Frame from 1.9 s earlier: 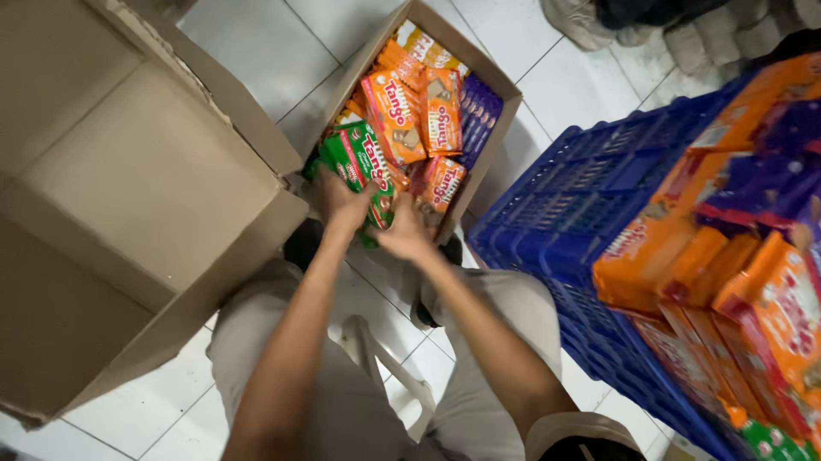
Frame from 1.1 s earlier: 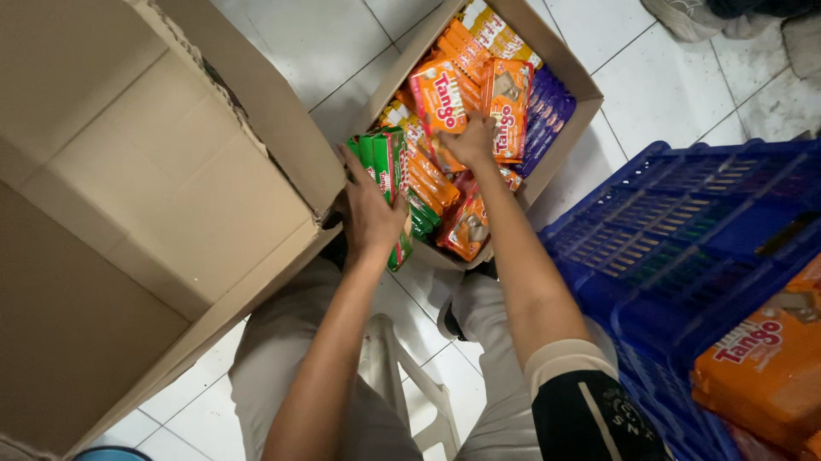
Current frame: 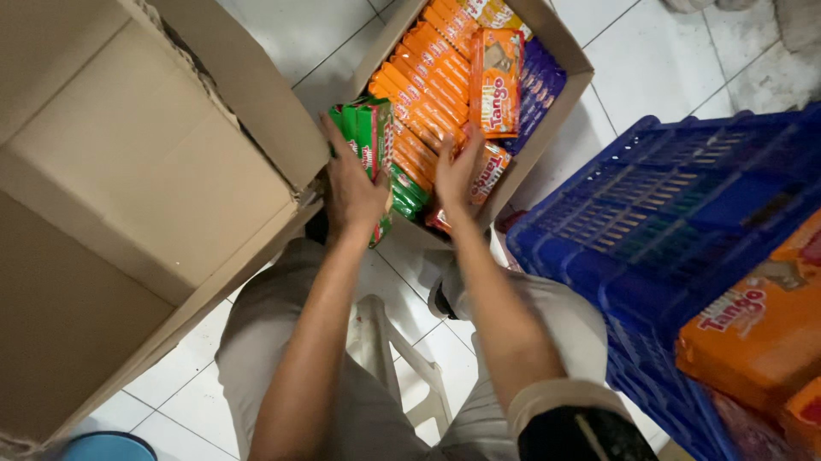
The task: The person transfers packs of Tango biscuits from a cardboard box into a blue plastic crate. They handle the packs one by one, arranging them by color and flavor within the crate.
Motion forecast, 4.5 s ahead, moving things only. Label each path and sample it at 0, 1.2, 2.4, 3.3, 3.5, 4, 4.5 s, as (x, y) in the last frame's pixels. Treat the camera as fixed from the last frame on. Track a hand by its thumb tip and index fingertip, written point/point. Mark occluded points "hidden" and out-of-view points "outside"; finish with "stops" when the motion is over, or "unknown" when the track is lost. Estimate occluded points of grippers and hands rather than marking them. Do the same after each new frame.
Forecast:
bunch of green Tango packs: (367, 154) (443, 122) (416, 71) (435, 79) stops
bunch of orange Tango packs: (496, 83) (496, 83) (496, 83) (496, 83) (496, 83) (500, 79) (539, 36)
left hand: (384, 180)/(323, 124) (443, 163)/(389, 124) (444, 223)/(419, 195) (404, 221)/(383, 209) (414, 225)/(388, 212) (425, 224)/(398, 211) (432, 202)/(404, 183)
right hand: (442, 140)/(471, 124) (440, 147)/(460, 94) (414, 98)/(427, 54) (412, 197)/(433, 195) (485, 114)/(502, 123) (494, 119)/(520, 115) (525, 54)/(572, 20)

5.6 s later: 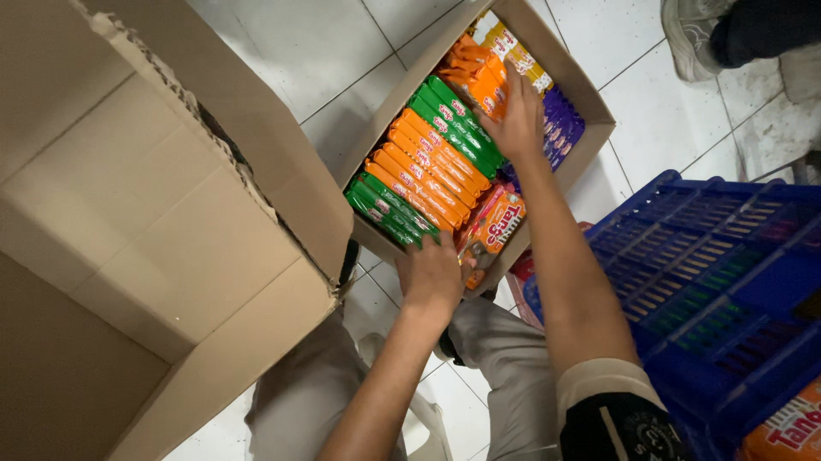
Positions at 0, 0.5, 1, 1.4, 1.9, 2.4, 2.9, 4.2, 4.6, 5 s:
bunch of orange Tango packs: (481, 81) (484, 85) (477, 106) stops
bunch of orange Tango packs: (493, 230) (493, 230) (500, 230) (485, 229) (563, 150) (549, 56) (504, 70) (494, 83) (492, 82) (499, 75)
left hand: (474, 269)/(446, 253) (472, 271)/(445, 252) (457, 265)/(428, 242) (448, 266)/(422, 239) (461, 266)/(433, 243) (472, 271)/(445, 243) (479, 276)/(450, 244) (479, 296)/(453, 265) (478, 299)/(452, 265) (473, 280)/(442, 253)
right hand: (474, 117)/(509, 66) (458, 108)/(493, 52) (507, 216)/(537, 222) (464, 237)/(480, 243) (533, 164)/(580, 158) (535, 88)/(565, 38) (491, 94)/(515, 51) (480, 99)/(513, 64) (494, 74)/(509, 62) (528, 136)/(554, 127)

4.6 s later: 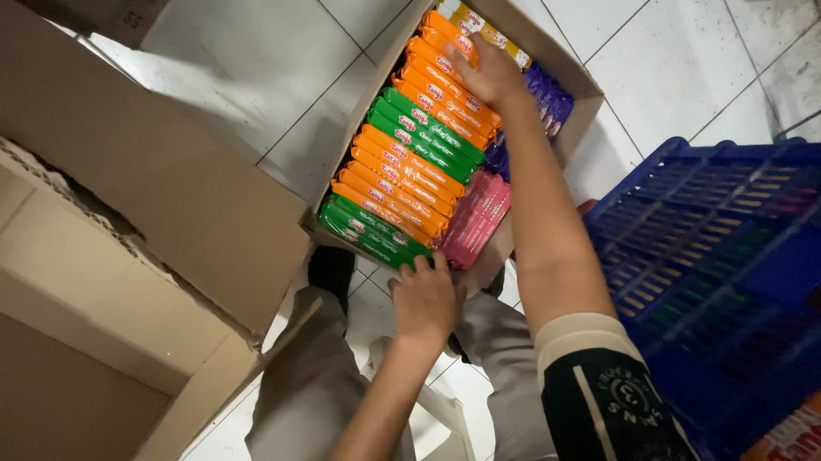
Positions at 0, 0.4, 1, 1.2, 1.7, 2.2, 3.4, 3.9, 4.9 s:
bunch of orange Tango packs: hidden hidden outside outside outside outside (535, 87) (519, 41) (496, 37)
left hand: (467, 295)/(437, 262) (456, 277)/(423, 252) (479, 347)/(471, 314) outside/(591, 415) outside outside (421, 256)/(391, 217) (448, 260)/(424, 224) (472, 265)/(439, 236)
right hand: (448, 55)/(471, 38) (486, 121)/(516, 106) outside outside outside outside (518, 150)/(575, 137) (526, 82)/(550, 36) (497, 50)/(534, 27)

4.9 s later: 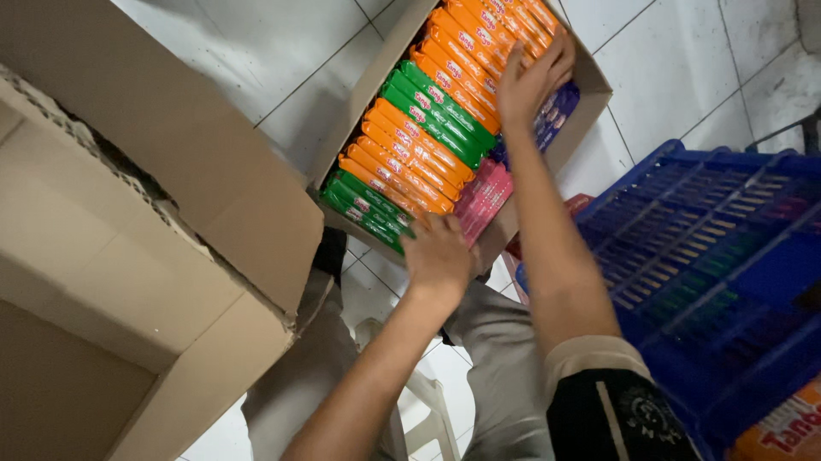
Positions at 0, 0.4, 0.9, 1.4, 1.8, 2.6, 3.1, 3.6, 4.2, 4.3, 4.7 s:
bunch of purple Tango packs: outside outside outside outside outside outside outside (573, 312) (504, 249) (506, 255) (460, 261)
left hand: (477, 256)/(445, 226) (403, 214)/(397, 218) (411, 223)/(376, 201) (440, 229)/(396, 193) (517, 277)/(499, 244) (687, 361)/(685, 318) outside (504, 387)/(489, 309) (411, 232)/(381, 199) (402, 215)/(361, 193) (423, 207)/(384, 204)
right hand: (522, 40)/(561, 19) (462, 188)/(493, 188) (383, 240)/(420, 209) (425, 265)/(457, 240) outside outside outside outside (526, 292)/(567, 259) (507, 295)/(553, 256) (464, 290)/(478, 243)

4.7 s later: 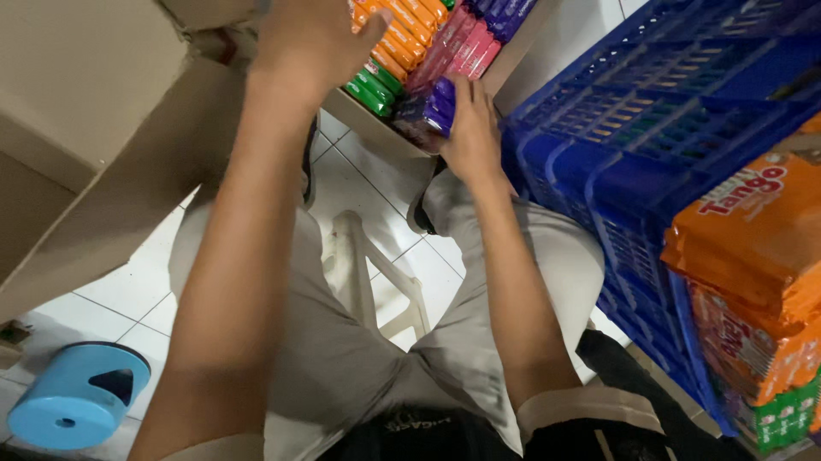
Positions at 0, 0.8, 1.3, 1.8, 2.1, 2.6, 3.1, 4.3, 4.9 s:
bunch of purple Tango packs: (430, 111) (426, 112) (423, 105) (406, 136) (426, 108) (418, 106) (406, 125) (405, 127) (397, 120)
left hand: (384, 23)/(342, 24) (407, 16)/(368, 29) (402, 18)/(363, 6) (408, 19)/outside (404, 20)/outside (405, 21)/outside (409, 22)/outside (407, 25)/outside (413, 35)/outside
right hand: (432, 143)/(448, 83) (425, 133)/(449, 77) (426, 123)/(447, 70) (421, 156)/(427, 123) (435, 134)/(450, 78) (420, 128)/(442, 74) (415, 155)/(422, 110) (419, 147)/(420, 110) (380, 147)/(412, 101)

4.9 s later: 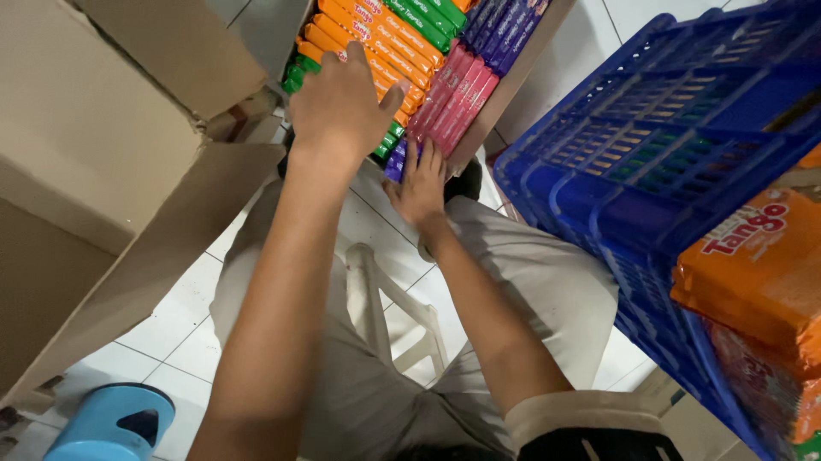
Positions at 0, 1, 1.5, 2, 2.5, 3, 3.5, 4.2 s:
bunch of purple Tango packs: (399, 159) (406, 153) (404, 151) (428, 169) (428, 169) (428, 169) (428, 169) hidden
left hand: (406, 88)/(353, 55) (417, 88)/(366, 62) (431, 90)/(380, 51) (496, 94)/(465, 65) (621, 112)/(607, 84) (614, 79)/(598, 58) (675, 112)/(669, 86) outside
right hand: (384, 185)/(412, 140) (395, 169)/(415, 137) (393, 168)/(422, 136) (513, 295)/(518, 292) outside outside outside (453, 199)/(573, 149)

